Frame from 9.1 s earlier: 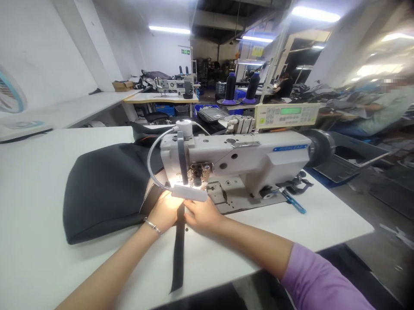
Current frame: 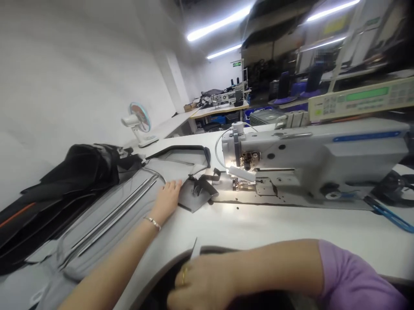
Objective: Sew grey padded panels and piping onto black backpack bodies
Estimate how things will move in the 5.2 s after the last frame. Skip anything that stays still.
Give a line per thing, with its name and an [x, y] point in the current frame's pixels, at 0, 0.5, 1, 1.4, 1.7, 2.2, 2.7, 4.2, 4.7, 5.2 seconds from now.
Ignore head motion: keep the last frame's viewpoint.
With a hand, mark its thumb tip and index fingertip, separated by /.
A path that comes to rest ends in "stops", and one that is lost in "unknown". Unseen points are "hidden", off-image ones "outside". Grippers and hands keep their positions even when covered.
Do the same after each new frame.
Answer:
black backpack body with grey padded lining: [120, 215] [148, 184] [152, 192] [155, 193] [174, 197] [183, 191] [187, 199] [186, 210] [197, 206] [193, 210]
long white plastic strip: [196, 249] [186, 229] [179, 217] [184, 228] [210, 236] [215, 229] [226, 241] [219, 270] [222, 252] [212, 239]
left hand: [175, 195]/[181, 182] [177, 183]/[187, 179] [187, 191]/[197, 186] [193, 187]/[197, 184] [215, 190]/[217, 191] [219, 189]/[225, 182] [227, 192]/[232, 188] [229, 196]/[232, 198] [223, 195]/[229, 197] [223, 194]/[228, 192]

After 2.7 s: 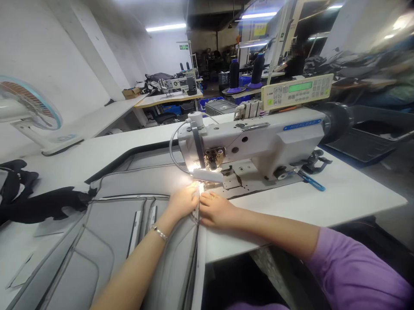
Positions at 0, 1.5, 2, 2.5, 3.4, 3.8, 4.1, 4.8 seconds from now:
black backpack body with grey padded lining: [136, 232] [136, 250] [150, 251] [145, 254] [136, 242] [141, 236] [140, 230] [149, 229]
long white plastic strip: [201, 254] [197, 292] [198, 278] [183, 264] [186, 261] [194, 254] [195, 251] [201, 263]
left hand: [194, 195]/[199, 187] [197, 199]/[200, 198] [190, 199]/[197, 199] [189, 199]/[195, 193] [191, 201]/[181, 212] [187, 193]/[186, 193] [183, 191]/[188, 184] [192, 191]/[197, 186]

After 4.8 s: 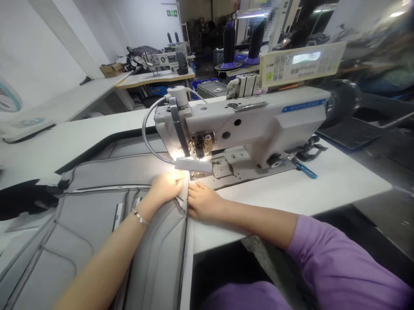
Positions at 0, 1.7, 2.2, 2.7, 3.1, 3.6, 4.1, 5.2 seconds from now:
black backpack body with grey padded lining: [123, 228] hidden hidden [126, 229] [131, 222] [136, 220] [143, 213] [141, 220]
long white plastic strip: [189, 254] hidden hidden [201, 249] [201, 253] [199, 256] stops

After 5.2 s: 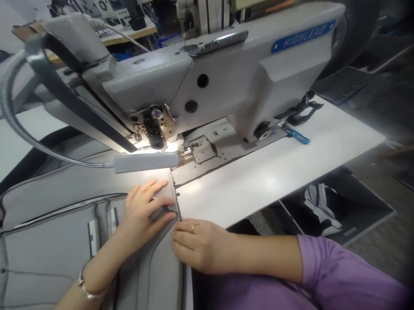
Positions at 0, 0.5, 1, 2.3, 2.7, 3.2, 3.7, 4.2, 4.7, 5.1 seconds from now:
black backpack body with grey padded lining: [97, 241] [86, 253] [92, 242] [89, 263] [97, 279] [94, 276] [94, 283] [95, 262] [93, 224] [92, 236]
long white plastic strip: [186, 258] [182, 270] [178, 265] [186, 263] [197, 265] [199, 260] [204, 270] [197, 253] [184, 217] [188, 236]
left hand: [170, 209]/[169, 201] [171, 205]/[162, 178] [167, 203]/[156, 179] [159, 176]/[165, 168] [164, 177]/[169, 168] [163, 176]/[170, 168] [167, 184]/[174, 179] [170, 186]/[177, 182] [163, 171]/[165, 178] [166, 187]/[168, 179]
right hand: [181, 248]/[182, 249] [176, 260]/[180, 268] [179, 254]/[181, 266] [186, 248]/[189, 260] [192, 250]/[198, 257] [194, 241]/[201, 249] [196, 248]/[204, 256] [191, 236]/[198, 243] [182, 214]/[189, 219] [188, 259]/[198, 251]

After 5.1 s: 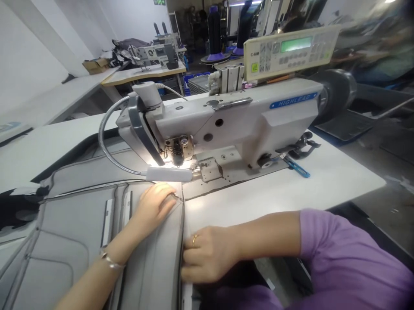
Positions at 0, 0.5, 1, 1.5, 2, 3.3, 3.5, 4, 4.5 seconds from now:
black backpack body with grey padded lining: [110, 232] [113, 225] [116, 216] [117, 211] [115, 211] [116, 203] [116, 205] [114, 206] [114, 193]
long white plastic strip: [187, 250] [186, 240] [188, 229] [187, 225] [187, 227] [187, 224] [187, 225] [182, 219] [178, 206]
left hand: [174, 200]/[176, 193] [177, 191]/[173, 189] [178, 190]/[180, 184] [177, 194]/[182, 183] [177, 194]/[182, 189] [179, 218]/[183, 211] [175, 226]/[184, 209] [174, 209]/[182, 204] [173, 194]/[176, 196]
right hand: [185, 273]/[195, 268] [185, 259]/[196, 263] [188, 243]/[197, 248] [190, 242]/[198, 248] [187, 238]/[193, 242] [187, 238]/[190, 240] [187, 239]/[191, 242] [187, 236]/[189, 239] [185, 231]/[178, 221]

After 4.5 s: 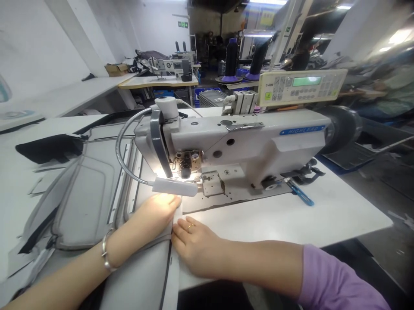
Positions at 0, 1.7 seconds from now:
black backpack body with grey padded lining: [113, 198] [108, 188]
long white plastic strip: [176, 220] [177, 259]
left hand: [172, 205]/[175, 207] [44, 244]/[68, 241]

